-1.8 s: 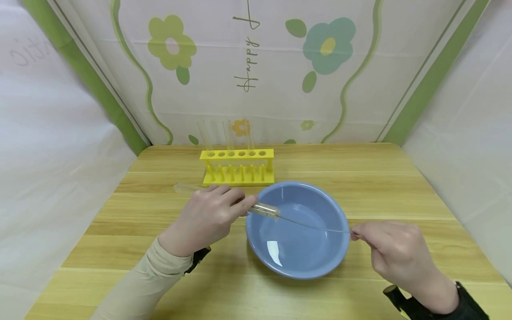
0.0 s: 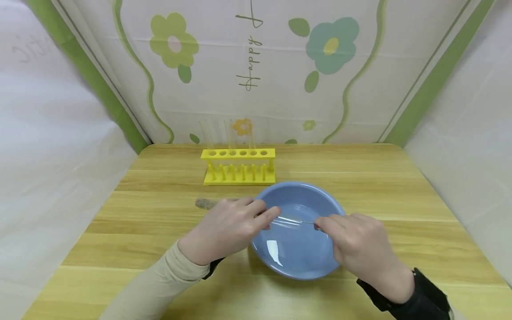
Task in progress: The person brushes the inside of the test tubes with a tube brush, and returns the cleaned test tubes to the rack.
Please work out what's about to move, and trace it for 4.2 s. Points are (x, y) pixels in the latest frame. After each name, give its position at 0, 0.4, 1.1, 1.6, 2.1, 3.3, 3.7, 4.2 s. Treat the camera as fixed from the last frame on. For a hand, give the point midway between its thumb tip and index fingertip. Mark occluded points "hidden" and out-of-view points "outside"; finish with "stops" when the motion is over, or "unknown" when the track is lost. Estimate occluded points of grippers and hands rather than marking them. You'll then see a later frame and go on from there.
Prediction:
clear glass test tube: (249, 213) (246, 213) (235, 204) (230, 202) (227, 200) (203, 194) (208, 190) hidden
wire-handled tube brush: (262, 216) (261, 215) (278, 213) (287, 215) (296, 215) (333, 227) (344, 230) hidden
left hand: (271, 219) (269, 218) (260, 209) (254, 205) (250, 204) (223, 201) (225, 197) unknown
right hand: (327, 226) (325, 229) (334, 233) (341, 233) (351, 234) (390, 242) (403, 246) unknown

